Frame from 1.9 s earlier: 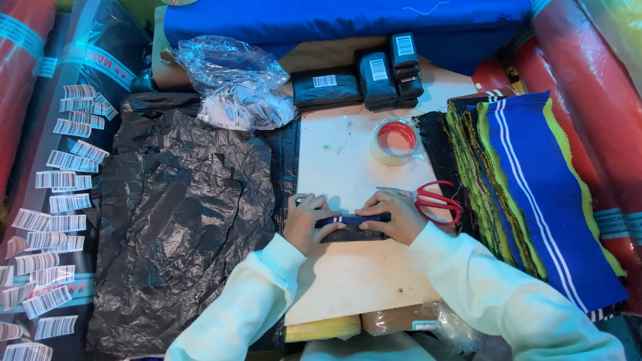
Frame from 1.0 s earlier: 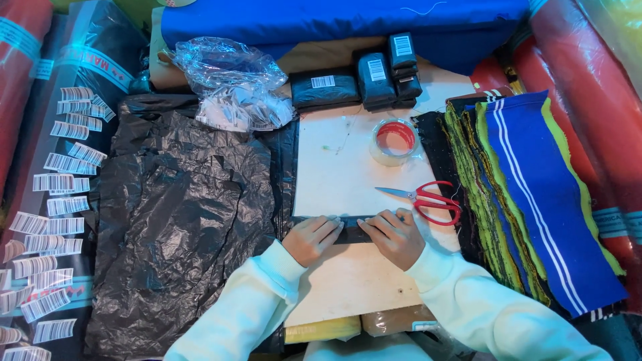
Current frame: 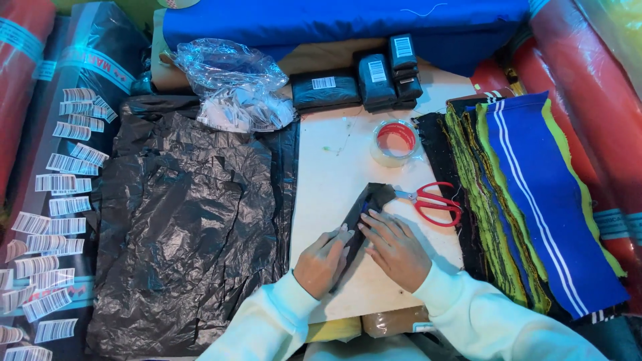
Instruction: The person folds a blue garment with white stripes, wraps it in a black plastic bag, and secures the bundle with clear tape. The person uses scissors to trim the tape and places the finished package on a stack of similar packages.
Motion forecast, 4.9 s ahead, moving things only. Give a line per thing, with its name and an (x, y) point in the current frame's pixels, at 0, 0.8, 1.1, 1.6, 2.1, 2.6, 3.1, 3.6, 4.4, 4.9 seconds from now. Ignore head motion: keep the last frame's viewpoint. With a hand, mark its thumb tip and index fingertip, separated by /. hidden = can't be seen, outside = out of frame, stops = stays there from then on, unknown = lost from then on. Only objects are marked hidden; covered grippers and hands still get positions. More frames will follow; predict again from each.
blue garment with white stripes: (361, 221) (365, 243) (365, 244) (364, 242) (366, 232) (366, 232) (369, 225) (371, 233) (371, 233) (371, 243)
small black plastic bag: (354, 236) (370, 234) (368, 236) (373, 239) (383, 238) (377, 239) (382, 242) (387, 244) (391, 239) (391, 239)
left hand: (343, 247)/(350, 231) (351, 243)/(361, 227) (340, 245)/(362, 226) (342, 247)/(362, 230) (344, 247)/(354, 241) (366, 269)/(370, 237) (358, 271)/(335, 213) (359, 256)/(352, 223) (361, 240)/(355, 224) (357, 251)/(349, 235)
right hand: (366, 248)/(359, 227) (365, 237)/(360, 211) (365, 237)/(360, 212) (364, 237)/(360, 211) (372, 236)/(388, 194) (373, 232)/(382, 222) (371, 221)/(375, 215) (370, 223)/(366, 217) (380, 229)/(378, 219) (380, 259)/(380, 234)

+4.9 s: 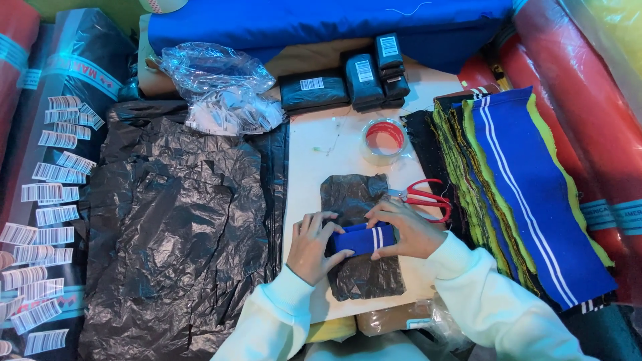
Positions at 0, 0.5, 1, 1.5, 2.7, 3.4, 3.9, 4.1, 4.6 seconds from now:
blue garment with white stripes: (362, 241) (351, 239) (354, 247) (360, 228) (359, 229) (350, 235) (363, 230) (358, 238) (332, 237)
left hand: (349, 249)/(341, 233) (326, 267)/(330, 252) (341, 232)/(342, 231) (314, 251)/(319, 249) (347, 242)/(343, 236) (361, 216)/(368, 228) (321, 222)/(323, 238) (279, 232)/(280, 248) (312, 244)/(322, 243)
right hand: (371, 256)/(371, 231) (372, 232)/(373, 214) (371, 232)/(370, 218) (398, 207)/(399, 193) (390, 208)/(388, 203) (378, 222)/(382, 213) (400, 211)/(403, 214) (436, 203)/(437, 206) (363, 252)/(358, 232)

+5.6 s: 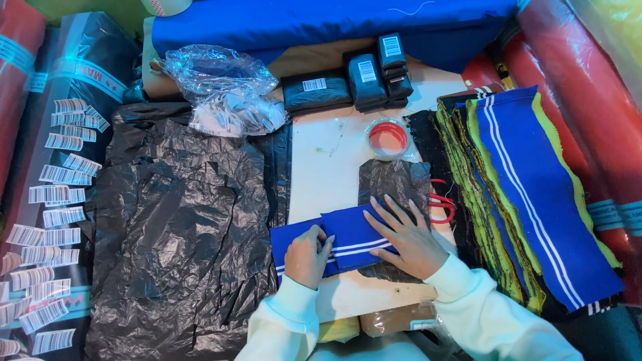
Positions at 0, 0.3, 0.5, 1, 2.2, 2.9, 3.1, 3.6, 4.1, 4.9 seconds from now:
blue garment with white stripes: (336, 243) (336, 240) (337, 240) (348, 234) (340, 239) stops
left hand: (329, 238)/(324, 240) (345, 249)/(339, 220) (351, 251)/(342, 219) (334, 243)/(337, 232) (319, 248)/(326, 226) (322, 235)/(322, 219) (327, 225)/(327, 225) (320, 227)/(319, 224) (330, 229)/(330, 223) (323, 222)/(325, 213)
right hand: (370, 248)/(362, 215) (378, 239)/(394, 231) (388, 230)/(397, 226) (361, 225)/(371, 220) (347, 240)/(354, 207) (345, 229)/(337, 228) (345, 229)/(338, 225) (351, 238)/(344, 234) (349, 234)/(346, 230) (356, 230)/(353, 204)

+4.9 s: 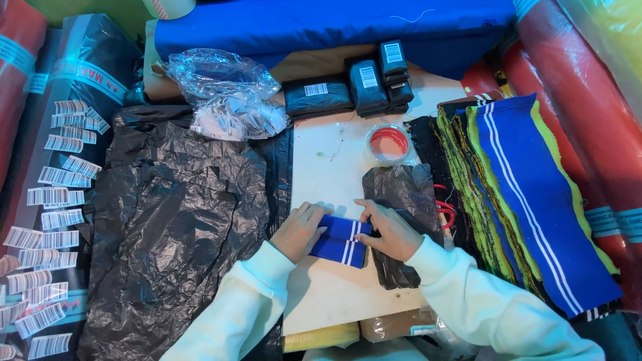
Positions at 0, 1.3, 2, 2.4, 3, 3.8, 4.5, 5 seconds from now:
blue garment with white stripes: (340, 241) (335, 246) (336, 259) (337, 251) (337, 255) (403, 219) (392, 230) (385, 232)
small black plastic bag: (402, 225) (402, 225) (402, 225) (402, 225) (402, 225) (404, 228) (396, 236) (392, 237)
left hand: (325, 227)/(328, 218) (332, 256)/(327, 254) (332, 273)/(330, 243) (326, 264)/(327, 241) (323, 265)/(327, 244) (378, 220)/(367, 219) (364, 223)/(356, 225) (364, 234)/(370, 235)
right hand: (358, 235)/(356, 209) (351, 250)/(349, 248) (349, 269)/(339, 246) (347, 264)/(343, 241) (344, 271)/(343, 245) (408, 226)/(413, 203) (397, 235)/(401, 212) (389, 237)/(387, 209)

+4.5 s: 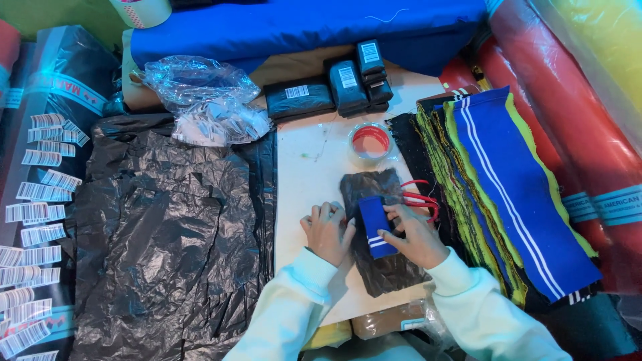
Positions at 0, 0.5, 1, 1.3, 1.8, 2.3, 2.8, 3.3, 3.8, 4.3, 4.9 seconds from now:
blue garment with white stripes: (378, 227) (371, 228) (376, 228) (375, 228) (375, 230) (359, 239) (360, 240) (360, 241) (359, 243) (360, 243) (356, 239)
small black plastic bag: (383, 232) (378, 233) (379, 232) (378, 232) (380, 234) (362, 238) (362, 239) (363, 242) (362, 245) (359, 244) (357, 243)
left hand: (352, 221)/(344, 223) (351, 232)/(357, 233) (378, 249)/(366, 216) (381, 248)/(365, 212) (384, 256)/(362, 212) (371, 263)/(351, 219) (370, 263)/(349, 216) (367, 266)/(350, 217) (365, 266)/(350, 218) (365, 265)/(349, 217) (371, 266)/(346, 230)
right hand: (384, 231)/(386, 209) (375, 233)/(373, 206) (377, 236)/(369, 211) (377, 234)/(371, 212) (375, 236)/(369, 211) (357, 245)/(353, 221) (360, 245)/(356, 224) (373, 239)/(379, 217) (366, 234)/(370, 206) (359, 231)/(364, 220) (370, 236)/(367, 228)

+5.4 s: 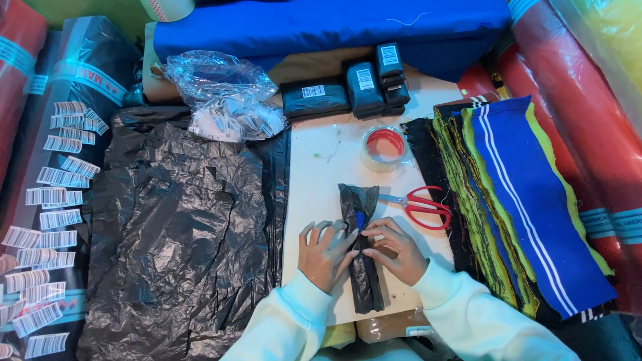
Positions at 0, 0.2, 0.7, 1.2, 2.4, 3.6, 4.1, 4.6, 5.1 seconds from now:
left hand: (357, 251)/(355, 236) (358, 250)/(350, 236) (360, 250)/(353, 235) (360, 255)/(347, 229) (367, 269)/(349, 223) (365, 266)/(354, 222) (365, 268)/(351, 219) (360, 273)/(351, 218) (358, 280)/(353, 221)
right hand: (364, 250)/(360, 233) (364, 249)/(363, 231) (362, 249)/(357, 230) (364, 251)/(364, 230) (361, 257)/(365, 223) (360, 271)/(364, 213) (356, 280)/(359, 206) (356, 282)/(359, 206) (371, 272)/(365, 220)

